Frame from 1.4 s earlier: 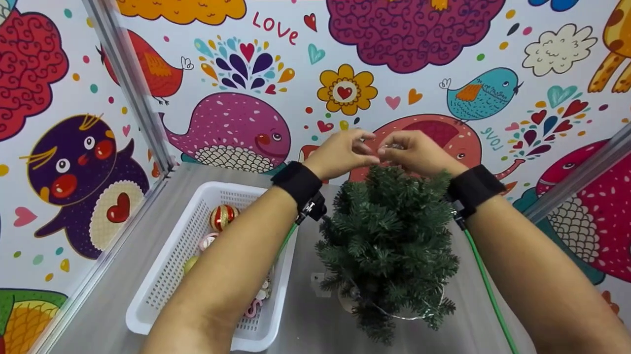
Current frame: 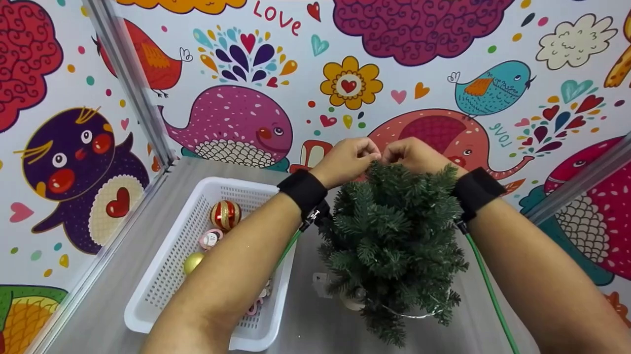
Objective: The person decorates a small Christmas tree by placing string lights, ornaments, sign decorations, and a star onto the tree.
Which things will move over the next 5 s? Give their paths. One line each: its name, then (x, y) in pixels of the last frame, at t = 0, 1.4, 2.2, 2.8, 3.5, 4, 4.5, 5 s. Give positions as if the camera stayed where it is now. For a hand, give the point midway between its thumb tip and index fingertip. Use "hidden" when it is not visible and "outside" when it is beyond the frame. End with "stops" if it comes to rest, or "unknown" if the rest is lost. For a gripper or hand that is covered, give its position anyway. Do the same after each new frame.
clear string lights: (383, 160) (392, 166) (395, 163) (397, 153) (373, 181) (343, 287) (369, 290) (386, 304)
left hand: (378, 162) (330, 156) (331, 174) (313, 165) (307, 164) (311, 193) (329, 215) (329, 224)
right hand: (384, 171) (434, 159) (468, 129) (462, 132) (478, 201) (421, 344) (499, 346) (519, 338)

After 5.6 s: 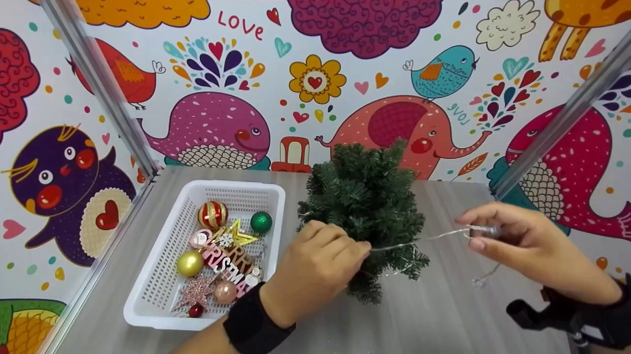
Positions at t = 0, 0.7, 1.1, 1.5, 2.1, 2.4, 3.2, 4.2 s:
clear string lights: (394, 247) (398, 218) (398, 213) (394, 214) (377, 233) (375, 234) (350, 254) (350, 254)
left hand: (366, 253) (359, 248) (359, 250) (358, 252) (356, 255) (355, 255) (241, 185) (222, 213)
right hand: (468, 236) (474, 162) (453, 147) (419, 142) (395, 169) (387, 169) (444, 234) (426, 273)

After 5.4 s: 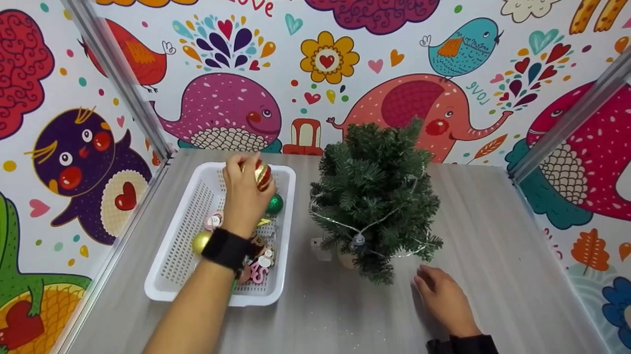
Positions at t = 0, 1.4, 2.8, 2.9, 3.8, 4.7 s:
red and gold striped bauble: (259, 175) (324, 284) (370, 316) (375, 316) (377, 303) (371, 306)
left hand: (265, 171) (325, 285) (372, 309) (375, 304) (375, 284) (336, 259)
right hand: (419, 278) (347, 306) (379, 307) (386, 302) (388, 287) (401, 288)

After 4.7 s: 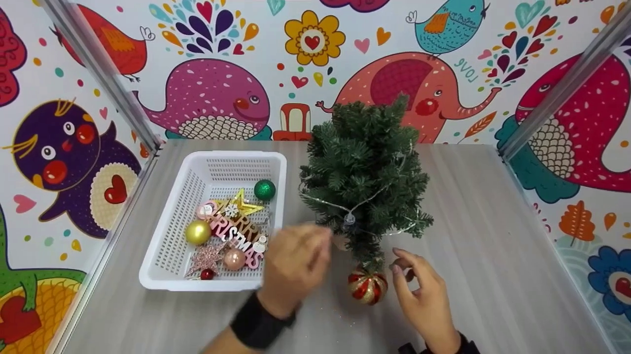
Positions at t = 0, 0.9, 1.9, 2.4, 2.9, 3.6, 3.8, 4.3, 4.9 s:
green glitter bauble: (264, 190) (268, 187) (264, 176) (291, 231) (334, 262) (346, 268) (346, 268) (341, 274) (332, 273)
left hand: (326, 239) (272, 187) (269, 178) (296, 232) (337, 266) (326, 272) (316, 271) (325, 269) (327, 258)
right hand: (393, 265) (398, 271) (396, 272) (389, 273) (345, 277) (347, 275) (345, 276) (340, 280) (326, 258)

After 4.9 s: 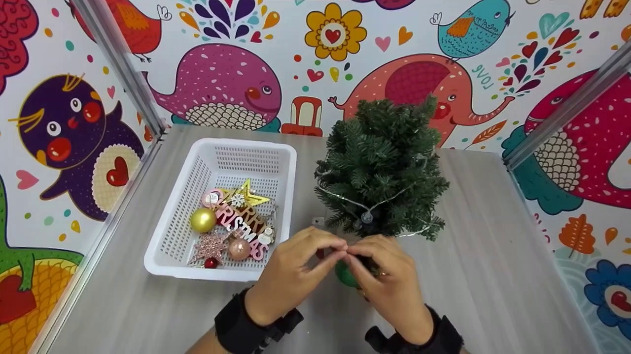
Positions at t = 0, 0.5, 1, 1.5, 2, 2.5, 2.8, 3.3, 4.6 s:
green glitter bauble: (348, 271) (346, 235) (347, 231) (347, 239) stops
rose gold bauble: (239, 249) (239, 249) (239, 249) (239, 249) (239, 249) (239, 249) (239, 249) (242, 252) (335, 280)
left hand: (344, 257) (344, 223) (346, 213) (345, 216) (346, 219) (291, 197) (234, 173) (246, 251) (340, 279)
right hand: (343, 256) (357, 223) (361, 215) (358, 218) (358, 223) (372, 253) (397, 265) (412, 275) (385, 274)

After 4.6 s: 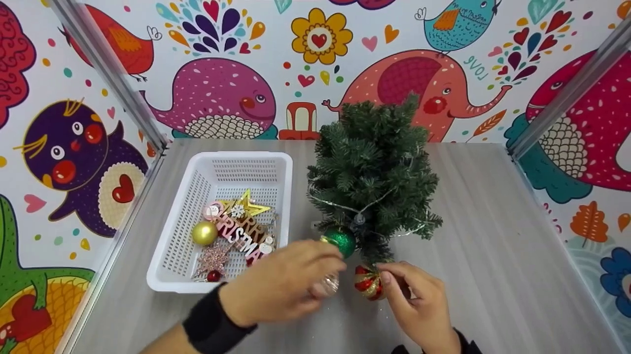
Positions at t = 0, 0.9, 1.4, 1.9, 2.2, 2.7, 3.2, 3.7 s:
rose gold bauble: (324, 285) (359, 302) (353, 296) (423, 291) (406, 269) (436, 268) (447, 231) (444, 228)
left hand: (335, 283) (375, 309) (376, 289) (409, 263) (416, 258) (423, 247) (418, 208) (408, 197)
right hand: (380, 275) (393, 269) (395, 254) (412, 254) (425, 250) (438, 245) (431, 207) (419, 197)

